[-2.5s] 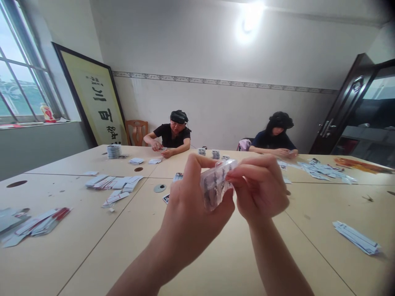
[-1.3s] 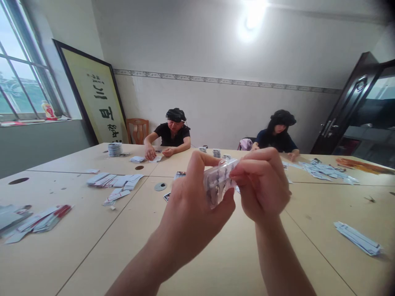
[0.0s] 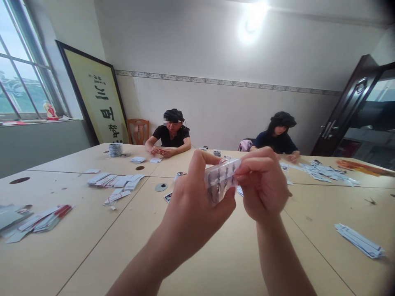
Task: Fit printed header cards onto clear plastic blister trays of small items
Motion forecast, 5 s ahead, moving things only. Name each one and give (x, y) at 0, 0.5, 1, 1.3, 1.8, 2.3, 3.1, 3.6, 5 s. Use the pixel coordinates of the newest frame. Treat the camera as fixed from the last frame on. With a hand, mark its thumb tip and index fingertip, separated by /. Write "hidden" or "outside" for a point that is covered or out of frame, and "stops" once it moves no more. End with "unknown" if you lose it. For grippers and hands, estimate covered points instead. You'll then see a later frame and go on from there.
clear plastic blister tray of small items: (220, 181) (219, 178) (216, 177) (216, 176) (217, 178) (216, 178) (214, 165) (182, 152) (187, 172)
left hand: (224, 187)/(218, 169) (221, 186)/(216, 170) (222, 184)/(214, 167) (223, 184)/(213, 166) (222, 185)/(215, 168) (222, 184)/(214, 168) (217, 173)/(209, 159) (192, 160)/(181, 144) (191, 168)/(189, 166)
right hand: (238, 171)/(237, 178) (231, 171)/(232, 178) (231, 170)/(232, 177) (230, 172)/(236, 176) (232, 170)/(231, 176) (233, 171)/(233, 179) (234, 164)/(243, 169) (251, 147)/(253, 144) (202, 203)/(203, 200)

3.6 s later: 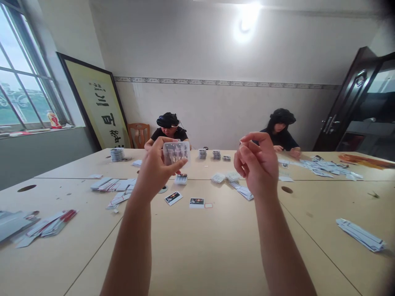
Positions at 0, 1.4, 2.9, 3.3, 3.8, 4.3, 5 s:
clear plastic blister tray of small items: (177, 154) (186, 173) (208, 204) stops
left hand: (187, 161)/(176, 146) (189, 169)/(187, 167) (194, 201)/(190, 194) (196, 205)/(197, 203) (200, 206)/(199, 203) stops
right hand: (240, 147)/(242, 143) (202, 202)/(204, 200) (196, 209)/(196, 208) (199, 206)/(198, 206) stops

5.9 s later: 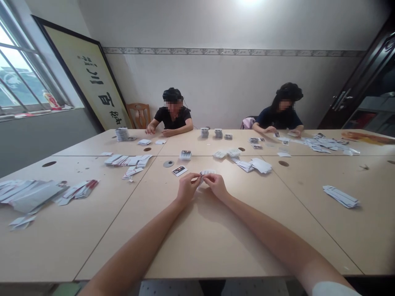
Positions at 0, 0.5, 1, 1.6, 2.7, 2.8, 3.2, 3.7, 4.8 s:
black printed header label: (198, 177) (198, 177) (199, 177) (198, 178) (192, 176) (192, 177) (190, 172) (186, 169) (184, 169)
white label backing paper: hidden hidden hidden hidden (198, 179) (198, 178) (197, 177) (199, 174) (250, 162)
left hand: (202, 178)/(200, 177) (202, 178)/(199, 179) (202, 178)/(201, 177) (202, 179)/(199, 180) (194, 172)/(192, 174) (194, 171)/(192, 173) (186, 168)/(186, 170) (179, 165)/(180, 167) (183, 165)/(183, 168)
right hand: (201, 177)/(201, 178) (200, 178)/(200, 179) (201, 177)/(201, 179) (200, 178)/(200, 181) (201, 176)/(201, 179) (202, 176)/(202, 179) (203, 175)/(203, 178) (205, 173)/(204, 175) (243, 158)/(244, 158)

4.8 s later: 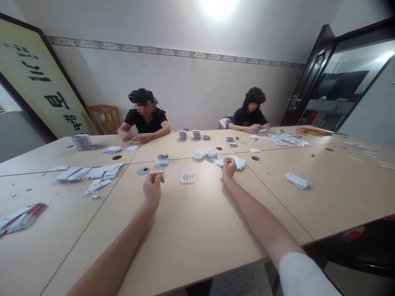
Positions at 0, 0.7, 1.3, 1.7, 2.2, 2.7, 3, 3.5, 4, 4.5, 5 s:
clear plastic blister tray of small items: (188, 178) (188, 178) (188, 178) (190, 178) (185, 125) (193, 140) (187, 138) (190, 143) (192, 146) stops
black printed header label: (161, 175) (181, 179) (200, 167) (201, 160) (209, 123) (219, 132) (214, 135) (200, 138) (206, 140) (203, 140) (201, 141)
left hand: (160, 171)/(160, 175) (178, 180)/(180, 182) (181, 182)/(179, 170) (190, 174)/(188, 170) (192, 138)/(182, 118) (194, 153)/(189, 126) (180, 140)/(179, 126) (187, 142)/(182, 133) (181, 135)/(183, 133) (178, 127)/(186, 131) (180, 135)/(185, 135)
right hand: (221, 157)/(222, 157) (183, 173)/(181, 178) (199, 163)/(199, 163) (202, 155)/(201, 155) (207, 117)/(210, 117) (210, 130)/(211, 133) (206, 135)/(208, 132) (191, 139)/(197, 129) (201, 134)/(205, 134) (202, 136)/(202, 132) (198, 139)/(198, 135)

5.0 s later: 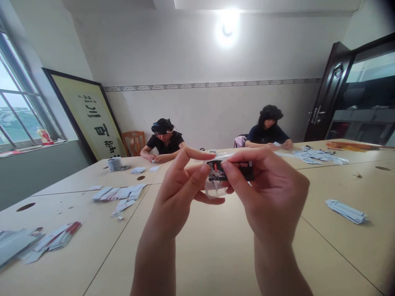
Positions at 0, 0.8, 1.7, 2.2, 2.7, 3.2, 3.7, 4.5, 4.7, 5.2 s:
clear plastic blister tray of small items: (221, 177) (221, 177) (221, 177) (221, 176) (220, 172) (219, 169) (214, 168) (218, 169) stops
black printed header label: (230, 170) (230, 170) (231, 169) (229, 169) (229, 166) (223, 163) (215, 161) (218, 160) stops
left hand: (209, 165)/(212, 164) (211, 164)/(213, 163) (214, 162)/(209, 163) (214, 160)/(207, 164) (215, 160)/(209, 163) (214, 160)/(208, 163) (204, 158)/(199, 160) (205, 159)/(198, 160) (208, 159)/(199, 161) (211, 160)/(203, 165)
right hand: (226, 167)/(228, 165) (226, 167)/(227, 165) (227, 166)/(228, 165) (226, 165)/(227, 165) (223, 161)/(225, 160) (224, 155)/(222, 157) (224, 156)/(234, 156) (235, 154)/(235, 165) (233, 154)/(234, 164) (232, 153)/(233, 163)

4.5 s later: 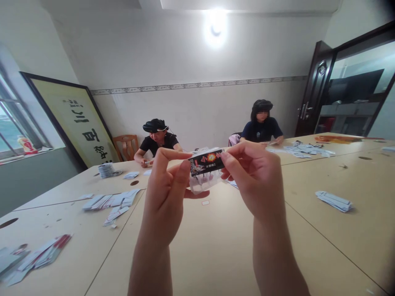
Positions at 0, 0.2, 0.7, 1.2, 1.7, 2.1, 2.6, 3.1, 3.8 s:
left hand: (192, 161)/(187, 162) (195, 161)/(187, 164) (197, 163)/(190, 168) (198, 166)/(193, 170) (199, 169)/(193, 172) (196, 161)/(189, 166) (196, 158)/(187, 162) (215, 169)/(199, 162) (201, 169)/(191, 160)
right hand: (222, 155)/(223, 166) (220, 155)/(222, 164) (220, 154)/(221, 163) (221, 155)/(222, 164) (221, 155)/(224, 165) (219, 155)/(222, 166) (216, 156)/(223, 164) (218, 169)/(230, 168) (212, 154)/(219, 167)

